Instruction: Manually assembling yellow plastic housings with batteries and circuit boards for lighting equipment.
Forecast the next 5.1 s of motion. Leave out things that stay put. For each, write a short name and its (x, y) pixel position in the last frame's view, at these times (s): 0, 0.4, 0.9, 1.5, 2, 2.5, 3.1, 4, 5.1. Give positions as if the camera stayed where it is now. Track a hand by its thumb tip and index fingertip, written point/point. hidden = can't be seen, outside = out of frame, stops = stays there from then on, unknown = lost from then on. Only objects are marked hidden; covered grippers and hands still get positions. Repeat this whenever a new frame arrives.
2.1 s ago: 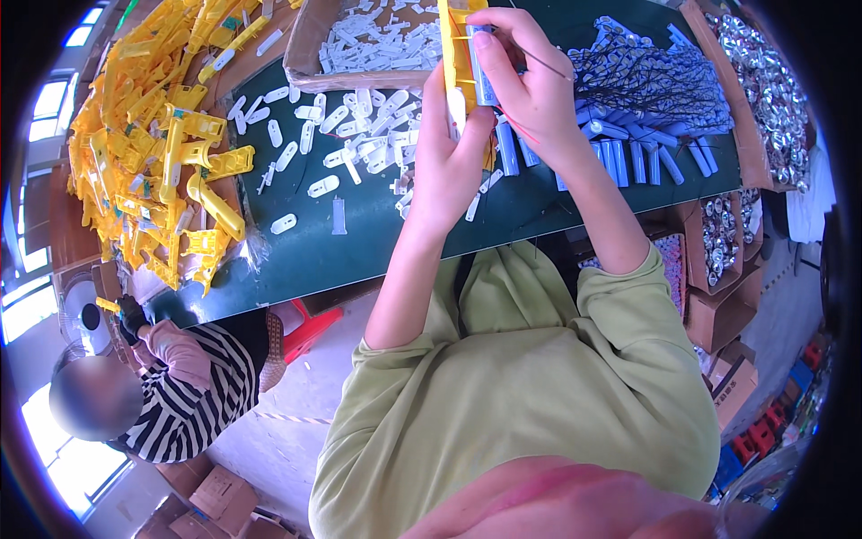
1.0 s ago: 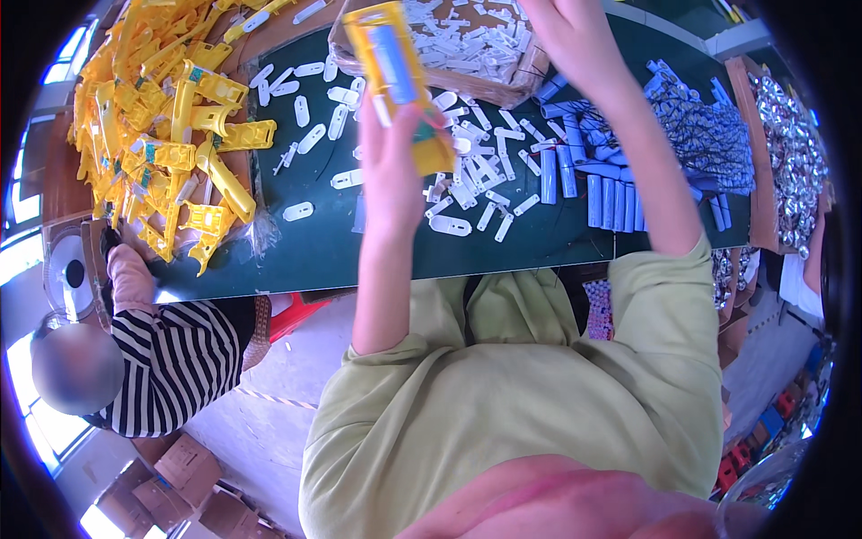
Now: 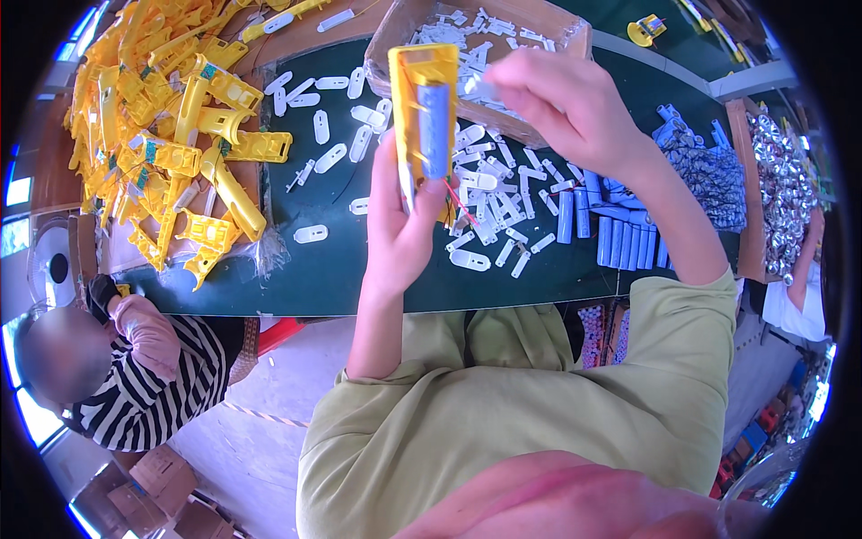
yellow plastic housing: (424, 121) (491, 161) (506, 169) (610, 34) outside hidden hidden hidden hidden
blue cylindrical battery: (434, 129) (501, 180) (516, 174) outside hidden hidden hidden hidden hidden
small white plastic clip: (481, 89) (554, 115) (536, 110) hidden hidden hidden hidden hidden hidden
yellow plastic housing: hidden hidden hidden hidden (259, 90) outside (200, 64) (591, 165) (566, 161)
left hand: (432, 180)/(406, 125) (487, 225)/(459, 153) (499, 221)/(486, 163) (351, 151)/(344, 88) (281, 107)/(265, 63) unknown
right hand: (492, 98)/(488, 76) (585, 130)/(575, 107) (552, 116)/(556, 100) outside outside outside/(389, 13) (662, 152)/(553, 237) (657, 93)/(623, 73) (581, 205)/(583, 195)

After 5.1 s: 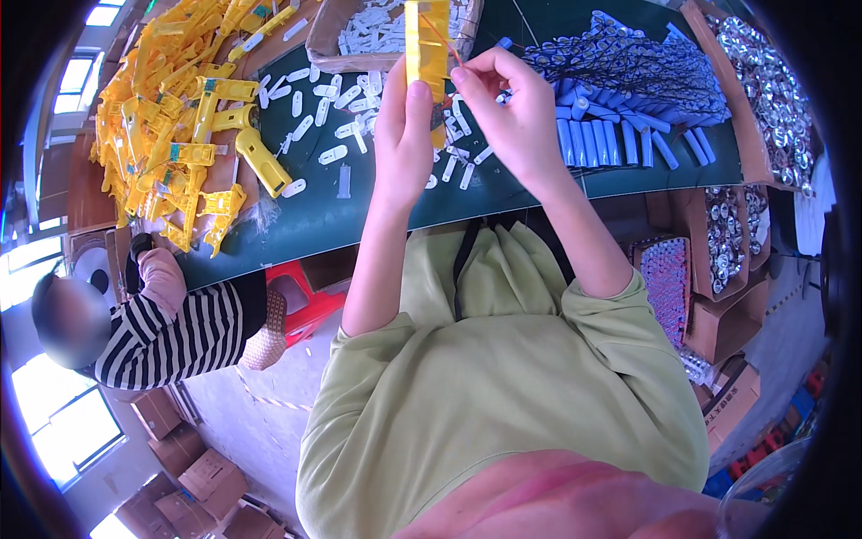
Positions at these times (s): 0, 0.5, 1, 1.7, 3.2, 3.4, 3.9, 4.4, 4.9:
yellow plastic housing: (427, 57) (419, 36) (436, 44) (433, 57) (449, 47) (439, 49) (425, 56) (422, 57) (418, 60)
blue cylindrical battery: hidden hidden hidden outside (460, 53) (451, 52) (438, 57) (437, 63) (429, 65)
left hand: (420, 81)/(430, 55) (433, 59)/(427, 37) (443, 82)/(436, 39) (440, 92)/(434, 47) (461, 85)/(447, 48) (460, 85)/(448, 54) (450, 85)/(425, 60) (446, 85)/(430, 64) (439, 89)/(422, 66)
right hand: (450, 82)/(460, 79) (446, 81)/(455, 80) (614, 29)/(619, 27) outside (454, 26)/(453, 13) (442, 25)/(448, 15) (429, 30)/(432, 25) (427, 39)/(427, 30) (420, 46)/(422, 35)

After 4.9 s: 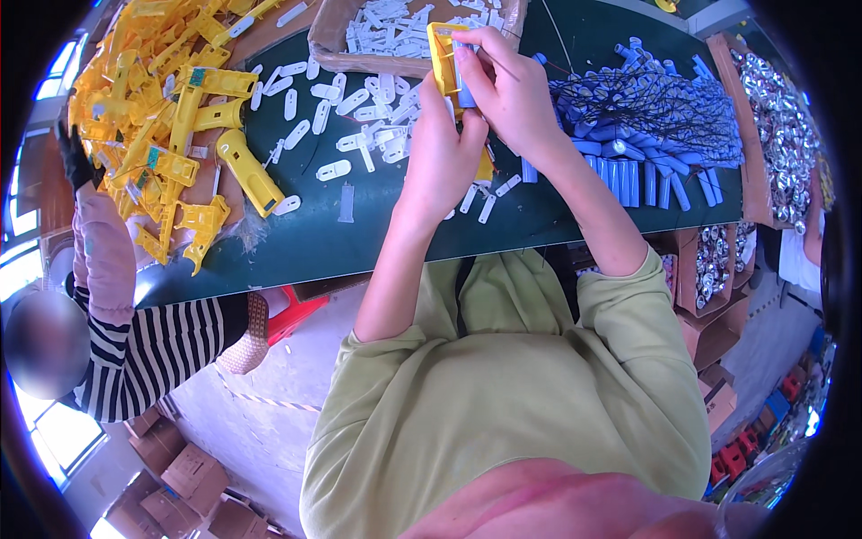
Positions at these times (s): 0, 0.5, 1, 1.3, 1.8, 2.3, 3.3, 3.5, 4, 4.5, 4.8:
yellow plastic housing: (447, 70) (447, 70) (354, 110) (350, 113) (367, 106) (421, 102) outside hidden hidden hidden hidden
blue cylindrical battery: (465, 81) (461, 75) (346, 89) (341, 97) (369, 96) (433, 110) hidden hidden hidden hidden hidden
small white plastic clip: hidden hidden hidden hidden (374, 8) (423, 45) hidden hidden hidden hidden hidden
yellow plastic housing: hidden hidden hidden hidden hidden hidden (233, 186) (231, 167) (289, 106) (202, 137) (221, 119)
left hand: (469, 110)/(450, 77) (471, 107)/(447, 79) (361, 121)/(358, 93) (356, 126)/(354, 97) (380, 132)/(357, 92) (437, 163)/(394, 96) (225, 170)/(217, 158) (198, 150)/(241, 101) (274, 140)/(297, 73) (195, 176)/(192, 96) (223, 160)/(201, 98)
right hand: (457, 57)/(459, 43) (453, 50)/(450, 37) (414, 2)/(417, 8) (407, 4)/(403, 3) (393, 14)/(385, 5) (440, 46)/(437, 30) outside outside (335, 127)/(335, 109) (443, 185)/(410, 165) (532, 71)/(483, 34)

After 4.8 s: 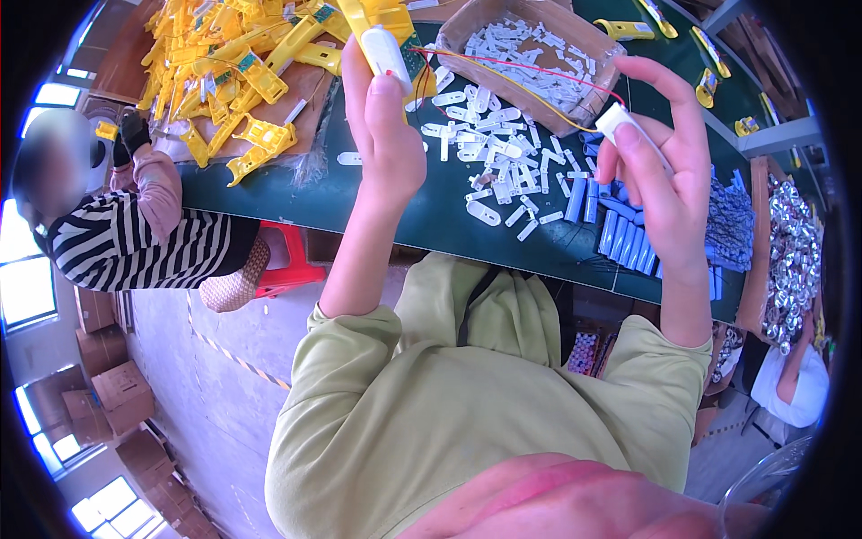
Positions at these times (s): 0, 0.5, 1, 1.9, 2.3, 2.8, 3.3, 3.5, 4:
yellow plastic housing: (388, 47) (432, 72) (509, 114) (579, 210) (592, 244) (570, 195) (570, 154) (572, 144) (574, 124)
left hand: (378, 76)/(374, 23) (400, 89)/(417, 54) (474, 150)/(496, 129) (538, 232)/(555, 199) (554, 265)/(566, 242) (532, 207)/(562, 188) (545, 171)/(550, 137) (547, 145)/(566, 133) (569, 161)/(573, 134)
right hand: (629, 122)/(604, 89) (690, 123)/(652, 65) (654, 179)/(619, 166) (668, 199)/(641, 180) (676, 199)/(621, 177) (677, 196)/(634, 165) (566, 190)/(578, 201) (569, 179)/(576, 189) (662, 154)/(654, 149)

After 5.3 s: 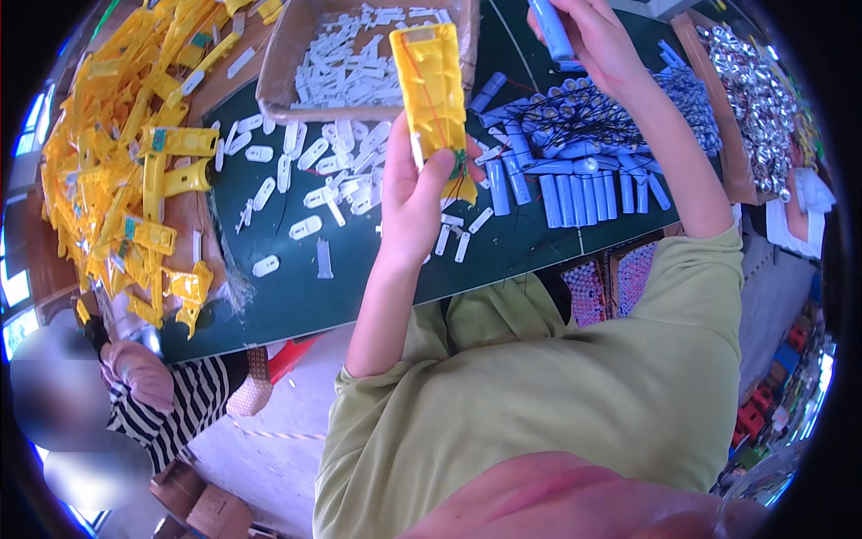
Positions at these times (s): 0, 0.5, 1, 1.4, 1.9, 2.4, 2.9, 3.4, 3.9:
yellow plastic housing: (434, 105) (435, 101) (412, 102) (406, 106) (412, 107) (418, 106) (416, 105) (354, 131) (287, 169)
blue cylindrical battery: (551, 30) (464, 123) (470, 156) (481, 194) (475, 193) (451, 136) (430, 125) (355, 127) (275, 164)
left hand: (447, 154)/(435, 103) (451, 152)/(431, 102) (435, 150)/(405, 101) (426, 145)/(404, 100) (424, 142)/(419, 105) (439, 151)/(418, 102) (439, 149)/(429, 114) (365, 166)/(356, 134) (291, 195)/(283, 167)
right hand: outside (457, 102)/(449, 77) (455, 157)/(449, 135) (462, 187)/(444, 152) (463, 195)/(444, 155) (437, 89)/(446, 84) (418, 85)/(423, 74) (318, 113)/(302, 51) (344, 51)/(340, 46)

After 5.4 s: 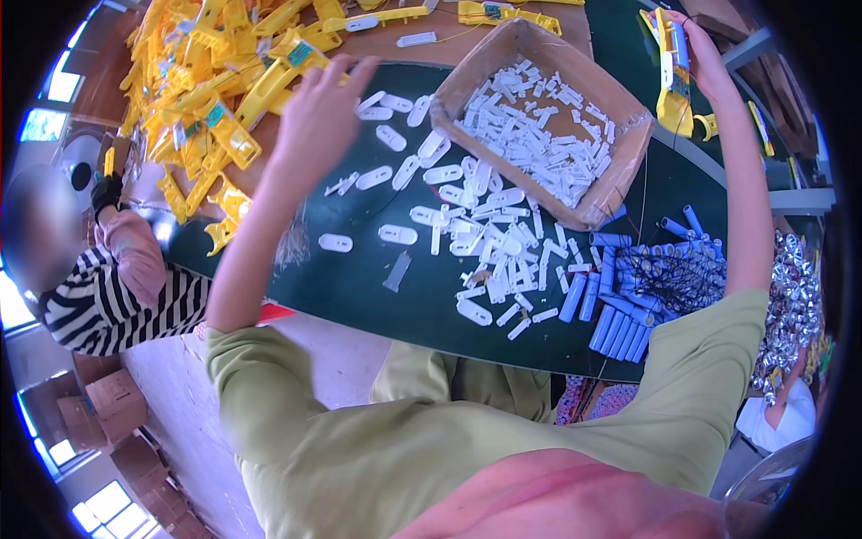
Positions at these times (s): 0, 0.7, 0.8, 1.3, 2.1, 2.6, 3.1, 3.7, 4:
blue cylindrical battery: (680, 47) (656, 63) (656, 63) (656, 63) (656, 63) (656, 63) (656, 63) hidden hidden
yellow plastic housing: hidden (267, 49) (271, 55) (277, 61) (273, 45) (321, 25) (355, 13) (406, 99) (406, 99)
yellow housing with battery: hidden (688, 119) (691, 125) (719, 149) (715, 131) (727, 112) (721, 106) (691, 201) (637, 304)
left hand: (344, 106)/(375, 58) (259, 56)/(241, 32) (262, 60)/(246, 38) (268, 61)/(253, 43) (259, 42)/(246, 21) (306, 20)/(298, 2) (343, 12)/outside (511, 147)/(512, 110) (555, 273)/(570, 251)
right hand: (667, 19)/(662, 25) (697, 103)/(699, 103) (693, 114)/(700, 117) (724, 144)/(720, 140) (709, 108)/(713, 116) (718, 118)/(733, 122) (722, 112)/(730, 113) (669, 199)/(656, 144) (626, 306)/(592, 220)

